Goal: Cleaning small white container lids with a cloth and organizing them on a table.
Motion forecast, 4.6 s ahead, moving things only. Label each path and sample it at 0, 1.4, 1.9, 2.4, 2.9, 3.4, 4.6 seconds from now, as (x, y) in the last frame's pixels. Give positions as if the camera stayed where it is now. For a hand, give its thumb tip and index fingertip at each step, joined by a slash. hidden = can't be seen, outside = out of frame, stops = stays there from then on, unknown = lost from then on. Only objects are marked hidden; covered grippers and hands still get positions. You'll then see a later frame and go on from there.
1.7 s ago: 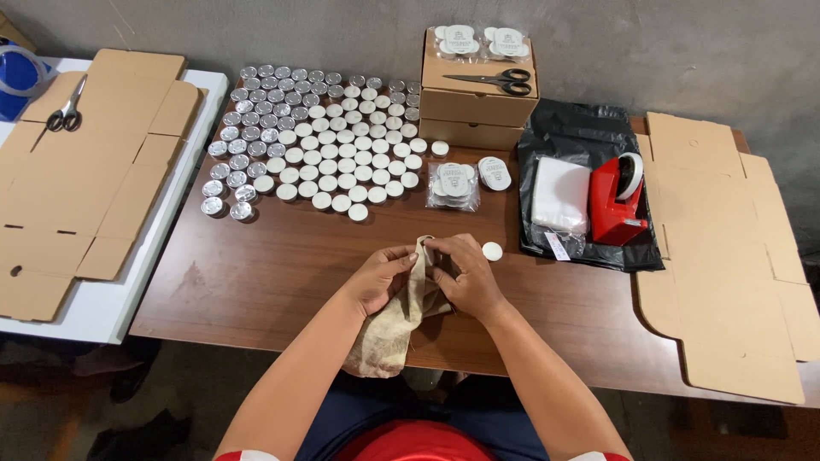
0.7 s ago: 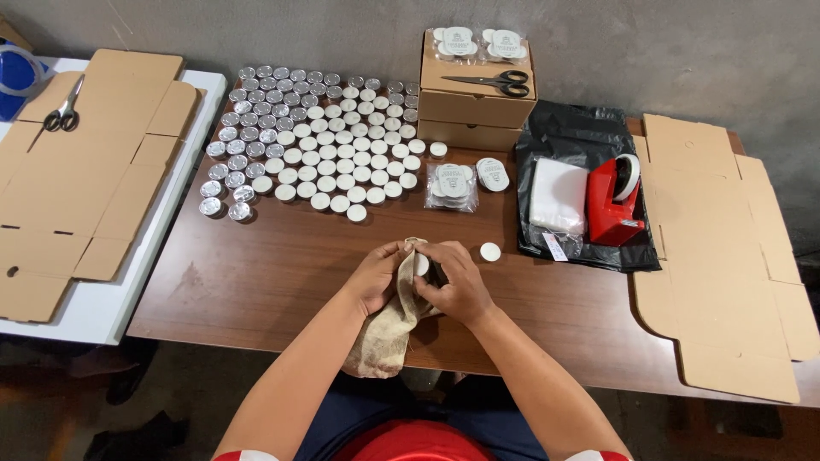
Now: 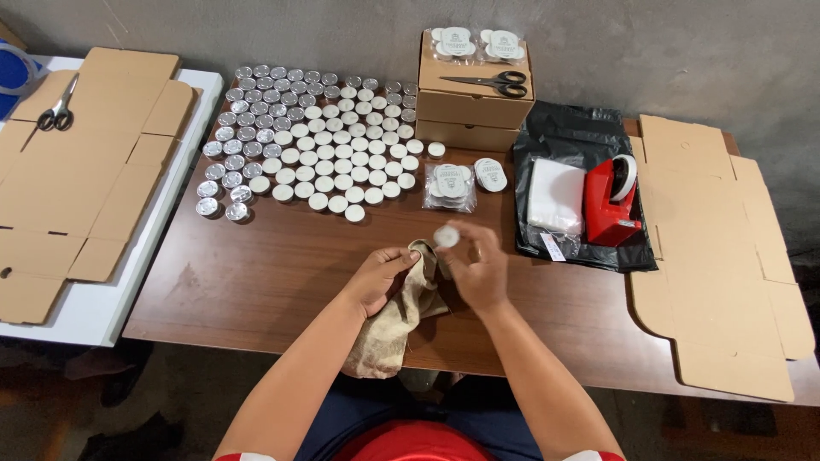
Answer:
small white round lid with metal rim: (446, 237) (543, 278) stops
small white round lid with metal rim: (355, 214) (358, 211) (359, 230) (427, 268) (422, 260) (425, 258) (418, 253)
left hand: (415, 253)/(416, 257) (363, 220)/(351, 200) (360, 233)/(356, 227) (439, 285)/(434, 262) (425, 270)/(420, 246) (432, 271)/(422, 239) (416, 247)/(415, 246)
right hand: (434, 247)/(451, 228) (420, 256)/(422, 256) (419, 258)/(424, 255) (448, 245)/(445, 254) (436, 259)/(426, 251) (434, 251)/(423, 244) (435, 257)/(429, 242)

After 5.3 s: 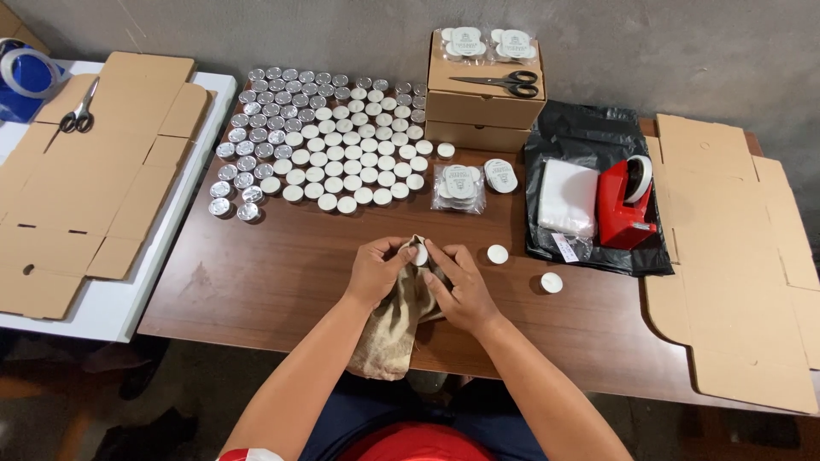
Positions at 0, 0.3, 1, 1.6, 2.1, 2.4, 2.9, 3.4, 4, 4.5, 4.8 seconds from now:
small white round lid with metal rim: (419, 255) (417, 252) (419, 260) (414, 259) (428, 260) (429, 257) (437, 253) (439, 249) (432, 255) stops
left hand: (415, 243)/(417, 241) (412, 243)/(415, 240) (416, 248)/(412, 242) (410, 244)/(405, 239) (414, 242)/(420, 247) (415, 245)/(430, 240) (418, 260)/(433, 245) (427, 254)/(433, 241) (429, 255)/(435, 243) (432, 259)/(433, 248) (428, 262)/(431, 253)
right hand: (429, 273)/(428, 242) (420, 277)/(425, 238) (417, 284)/(423, 246) (421, 285)/(425, 250) (426, 272)/(429, 247) (428, 268)/(432, 245) (436, 264)/(438, 241) (439, 258)/(447, 237) (429, 267)/(435, 246) stops

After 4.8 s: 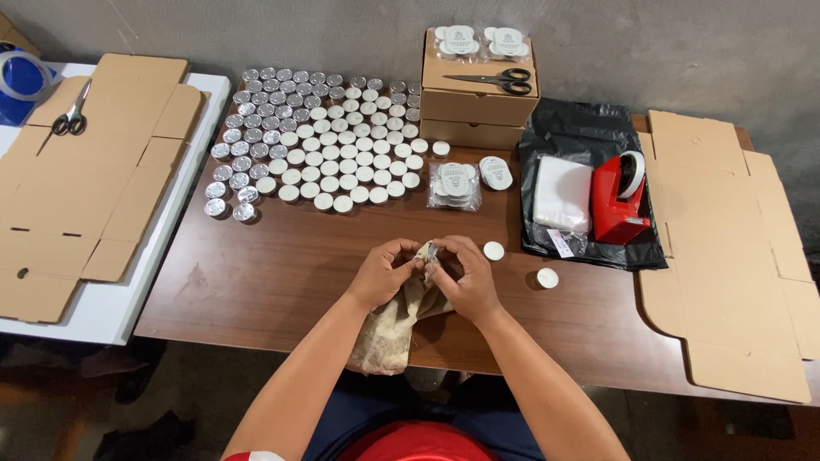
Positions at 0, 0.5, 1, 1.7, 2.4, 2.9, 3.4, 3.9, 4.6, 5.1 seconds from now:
small white round lid with metal rim: (432, 254) (430, 256) (437, 250) (436, 256) (430, 260) (443, 249) (521, 264) stops
small white round lid with metal rim: (395, 188) (395, 188) (395, 188) (395, 188) (395, 188) (395, 188) (395, 188) (395, 188) (391, 190) (402, 206)
left hand: (424, 259)/(427, 251) (418, 272)/(436, 247) (408, 260)/(437, 249) (402, 260)/(440, 250) (395, 256)/(431, 244) (402, 260)/(435, 239) (424, 280)/(423, 241) (416, 269)/(423, 248) (379, 233)/(389, 238) (382, 238)/(389, 241)
right hand: (430, 262)/(436, 242) (427, 264)/(438, 246) (435, 256)/(440, 240) (428, 262)/(434, 245) (425, 267)/(429, 248) (438, 255)/(443, 236) (515, 274)/(521, 242) (507, 277)/(512, 252) (410, 213)/(396, 194) (410, 225)/(405, 211)

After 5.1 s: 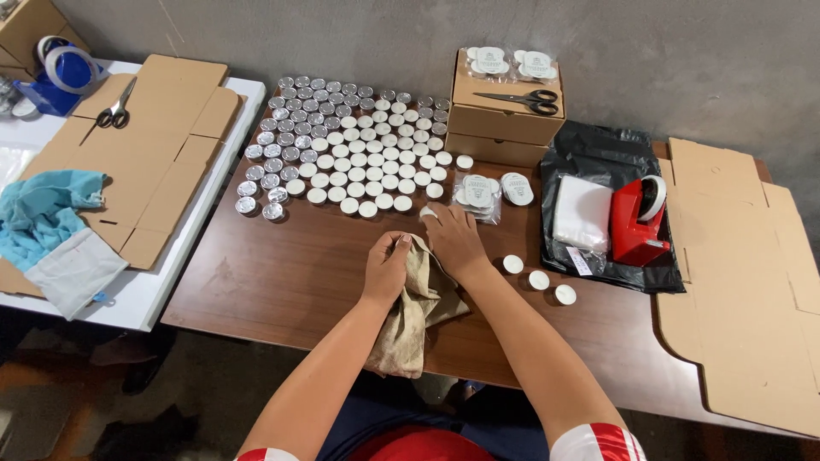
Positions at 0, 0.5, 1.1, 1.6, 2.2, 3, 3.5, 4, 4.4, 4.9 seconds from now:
small white round lid with metal rim: (427, 214) (466, 241) (443, 256) (442, 264) (438, 266) (437, 264) (441, 264) (445, 261) stops
left hand: (407, 243)/(414, 246) (412, 239)/(421, 247) (430, 253)/(430, 239) (433, 263)/(436, 253) (423, 257)/(432, 255) (426, 253)/(429, 252) (428, 248)/(432, 245) (429, 252)/(436, 250) (436, 259)/(439, 255) (438, 259)/(442, 255)
right hand: (432, 233)/(427, 219) (466, 251)/(472, 230) (442, 268)/(444, 244) (440, 278)/(435, 252) (437, 281)/(434, 253) (432, 284)/(430, 246) (440, 283)/(438, 244) (439, 278)/(447, 242) stops

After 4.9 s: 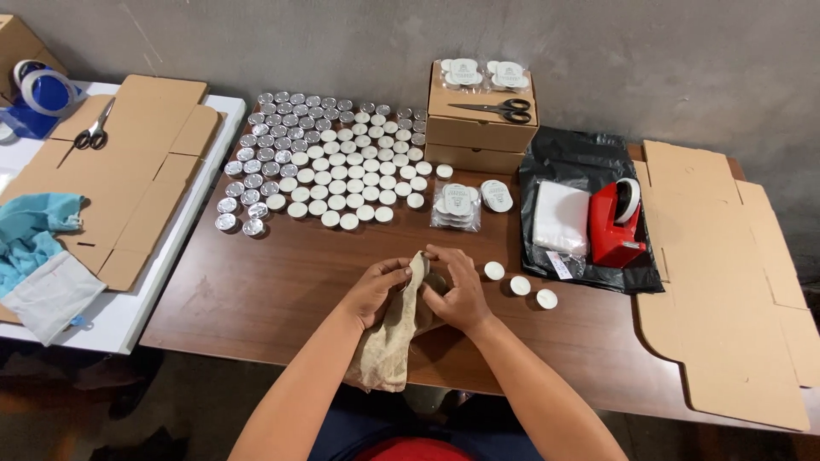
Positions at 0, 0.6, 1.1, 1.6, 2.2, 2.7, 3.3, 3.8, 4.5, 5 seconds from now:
left hand: (418, 271)/(423, 266) (417, 267)/(420, 269) (411, 262)/(411, 267) (421, 272)/(422, 271) (414, 268)/(423, 264) (422, 271)/(419, 252) (413, 263)/(414, 256) (405, 267)/(400, 255) (395, 268)/(408, 266) (393, 263)/(409, 250)
right hand: (422, 284)/(429, 246) (424, 275)/(432, 241) (421, 275)/(424, 252) (422, 272)/(431, 252) (420, 278)/(425, 257) (424, 277)/(427, 252) (430, 273)/(430, 250) (435, 267)/(440, 249) (425, 270)/(428, 247) (424, 269)/(427, 247)

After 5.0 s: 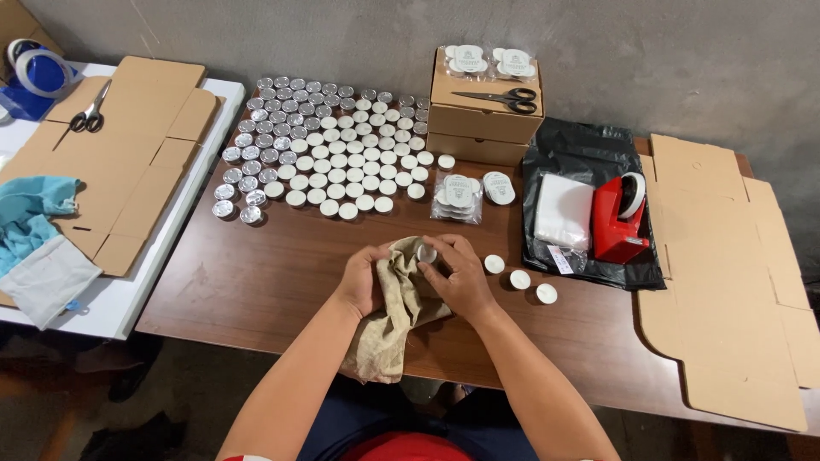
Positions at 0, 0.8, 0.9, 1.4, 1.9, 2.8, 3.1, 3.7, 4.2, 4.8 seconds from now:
beige cleaning cloth: (392, 314) (387, 318) (385, 315) (379, 311) (397, 379) (388, 325) stops
small white round lid with metal rim: (427, 254) (428, 255) (434, 250) (476, 273) (543, 343) (409, 290) (418, 288) (417, 290) stops
left hand: (391, 255)/(408, 242) (387, 259)/(396, 247) (389, 271)/(389, 247) (330, 293)/(352, 277) (260, 344)/(295, 327) (403, 324)/(395, 271) (400, 334)/(384, 265) (376, 329)/(367, 262) stops
right hand: (423, 262)/(426, 240) (424, 261)/(427, 241) (429, 255)/(433, 235) (459, 289)/(472, 255) (528, 351)/(546, 330) (405, 301)/(409, 280) (412, 304)/(412, 283) (413, 303)/(410, 281) (412, 306)/(412, 290) (420, 310)/(416, 288)

